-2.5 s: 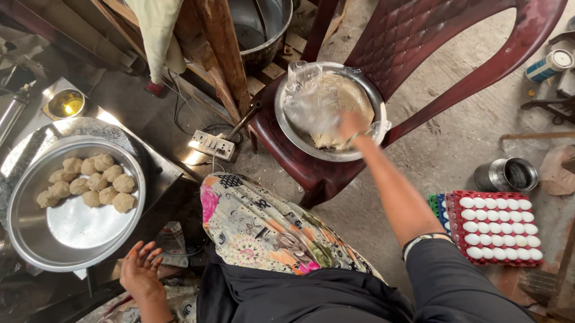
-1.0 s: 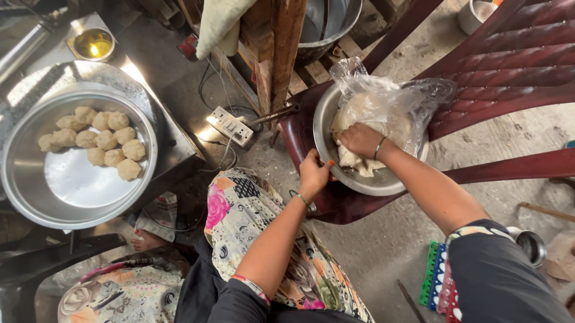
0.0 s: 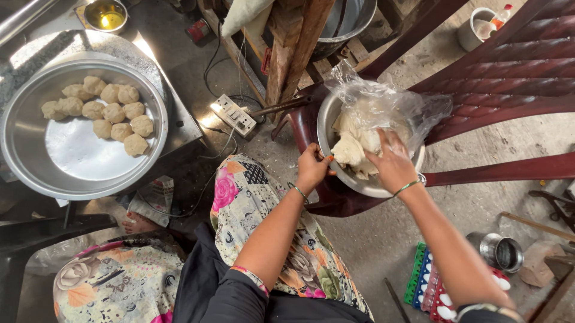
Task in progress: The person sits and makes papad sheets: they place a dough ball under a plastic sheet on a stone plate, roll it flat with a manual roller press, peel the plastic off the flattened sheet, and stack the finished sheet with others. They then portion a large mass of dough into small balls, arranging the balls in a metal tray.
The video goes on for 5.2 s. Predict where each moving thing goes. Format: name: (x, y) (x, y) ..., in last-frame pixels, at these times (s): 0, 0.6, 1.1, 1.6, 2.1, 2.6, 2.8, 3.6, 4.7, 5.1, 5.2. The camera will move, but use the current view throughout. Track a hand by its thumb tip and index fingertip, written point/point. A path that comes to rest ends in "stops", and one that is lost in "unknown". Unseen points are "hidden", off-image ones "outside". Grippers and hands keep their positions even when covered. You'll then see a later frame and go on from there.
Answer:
large lump of dough: (350, 149) (342, 143) (340, 129) (348, 131) (336, 137) (332, 130) (334, 130) (397, 116) (96, 131) (99, 140) (85, 143)
left hand: (334, 155)/(327, 151) (333, 157)/(328, 147) (334, 152)/(331, 144) (337, 161)/(330, 148) (336, 161)/(330, 149) (335, 158)/(328, 146) (338, 156)/(331, 143) (337, 138)/(315, 127) (87, 139)/(77, 131) (104, 143)/(85, 141) (88, 147)/(67, 145)
right hand: (382, 167)/(364, 149) (349, 140)/(339, 128) (356, 111)/(353, 113) (342, 141)/(345, 130) (341, 170)/(336, 127) (332, 140)/(340, 130) (336, 144)/(342, 135) (396, 145)/(398, 122) (106, 116)/(83, 103) (101, 128)/(63, 113) (94, 149)/(53, 131)

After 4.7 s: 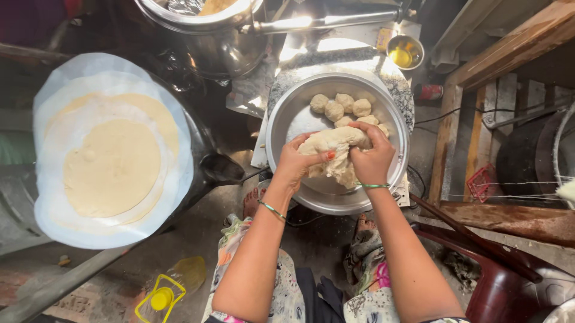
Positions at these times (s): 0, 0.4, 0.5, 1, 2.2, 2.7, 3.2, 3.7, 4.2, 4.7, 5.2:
large lump of dough: (335, 150) (329, 156) (321, 152) (341, 159) (299, 147) (334, 153) (345, 141) (311, 148) (348, 132) (299, 147) (345, 141)
left hand: (329, 154)/(323, 138) (324, 156)/(313, 143) (311, 149)/(302, 137) (331, 149)/(320, 139) (305, 143)/(295, 125) (327, 150)/(326, 129) (343, 157)/(332, 123) (293, 128)/(297, 114) (346, 153)/(324, 115) (271, 133)/(291, 124) (323, 141)/(327, 121)
right hand: (355, 146)/(353, 127) (351, 159)/(344, 131) (336, 176)/(332, 145) (339, 184)/(351, 133) (311, 180)/(324, 141) (330, 164)/(343, 132) (348, 145)/(356, 125) (342, 158)/(342, 126) (351, 136)/(352, 124) (319, 166)/(315, 138) (365, 137)/(339, 130)

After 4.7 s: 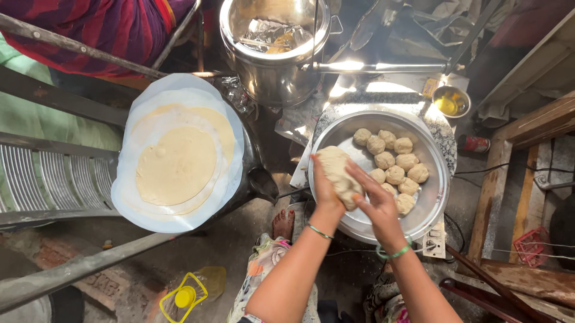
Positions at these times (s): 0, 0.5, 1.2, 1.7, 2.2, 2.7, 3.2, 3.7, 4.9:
large lump of dough: (340, 175) (385, 176) (357, 184) (371, 176) (351, 173) (380, 196) (364, 181) (374, 199) (379, 214)
left hand: (315, 159)/(334, 155) (365, 171)/(370, 155) (322, 155)/(339, 160) (360, 153)/(352, 153) (346, 155)/(332, 142) (384, 226)/(370, 167) (363, 205)/(357, 177) (378, 228)/(356, 173) (378, 221)/(387, 208)
right hand: (358, 194)/(357, 168) (405, 175)/(380, 165) (371, 183)/(372, 180) (372, 183)/(376, 172) (393, 171)/(368, 166) (393, 181)/(391, 182) (378, 181)/(395, 153) (389, 173)/(389, 181) (410, 186)/(387, 165)

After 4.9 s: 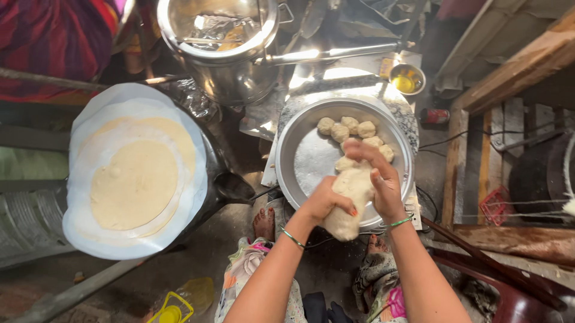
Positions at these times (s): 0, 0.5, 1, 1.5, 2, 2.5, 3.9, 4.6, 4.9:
large lump of dough: (349, 202) (343, 206) (340, 176) (327, 191) (335, 180) (285, 163) (321, 177) (304, 176) (298, 172)
small dough ball: hidden hidden hidden hidden hidden (422, 161) hidden (353, 164) (350, 173)
left hand: (351, 208)/(357, 193) (350, 205)/(357, 192) (337, 191)/(332, 175) (334, 199)/(333, 178) (332, 192)/(330, 174) (284, 167)/(285, 146) (339, 168)/(325, 155) (307, 158)/(301, 149) (286, 151)/(285, 145)
right hand: (372, 171)/(349, 152) (359, 164)/(358, 173) (366, 154)/(355, 153) (339, 189)/(331, 166) (370, 170)/(362, 160) (421, 154)/(423, 143) (335, 182)/(348, 152) (352, 164)/(361, 148) (361, 164)/(351, 160)

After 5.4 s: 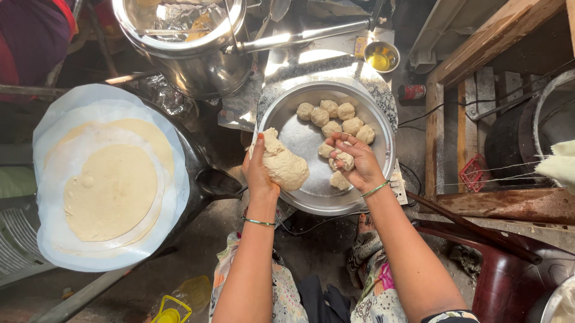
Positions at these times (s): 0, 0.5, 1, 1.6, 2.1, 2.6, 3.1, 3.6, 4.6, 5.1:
large lump of dough: (281, 162) (282, 164) (283, 164) (295, 167) (296, 160) (294, 164) (273, 161) (276, 162) (302, 145) (297, 141)
small dough ball: (342, 161) (351, 158) (352, 151) (339, 161) (319, 158) (320, 160) (371, 154) (310, 137) hidden hidden
left hand: (259, 138)/(264, 134) (262, 141)/(264, 138) (260, 140)/(264, 139) (288, 141)/(287, 142) (317, 155)/(297, 143) (298, 148)/(286, 140) (251, 149)/(254, 143) (243, 148)/(254, 140) (281, 131)/(287, 126) (275, 129)/(281, 121)
right hand: (340, 141)/(334, 134) (365, 120)/(353, 138) (355, 133)/(350, 135) (343, 133)/(337, 152) (315, 167)/(319, 131) (316, 163)/(320, 141) (387, 120)/(380, 142) (343, 133)/(329, 128) (360, 58)/(371, 55) (411, 32)/(413, 26)

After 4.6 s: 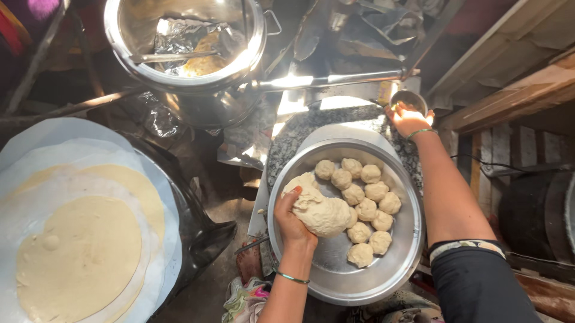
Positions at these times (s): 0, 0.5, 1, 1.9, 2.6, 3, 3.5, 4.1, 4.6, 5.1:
large lump of dough: (318, 208) (313, 204) (312, 218) (294, 225) (347, 224) (369, 265) (252, 217) (290, 217) stops
small dough piece: hidden hidden hidden hidden hidden hidden (481, 236) (379, 227) (391, 221) (383, 222)
left hand: (295, 191)/(301, 183) (288, 188)/(295, 177) (281, 202)/(287, 191) (297, 207)/(303, 188) (322, 233)/(305, 190) (368, 267)/(371, 242) (280, 209)/(259, 201) (297, 207)/(282, 191) stops
right hand: (383, 104)/(393, 99) (447, 89)/(451, 84) (412, 226)/(415, 218) (344, 204)/(330, 206) (377, 208)/(370, 200) (377, 248)/(381, 249) (513, 218)/(476, 214) (378, 214)/(376, 203) (405, 201)/(394, 214) (388, 203)/(381, 202)

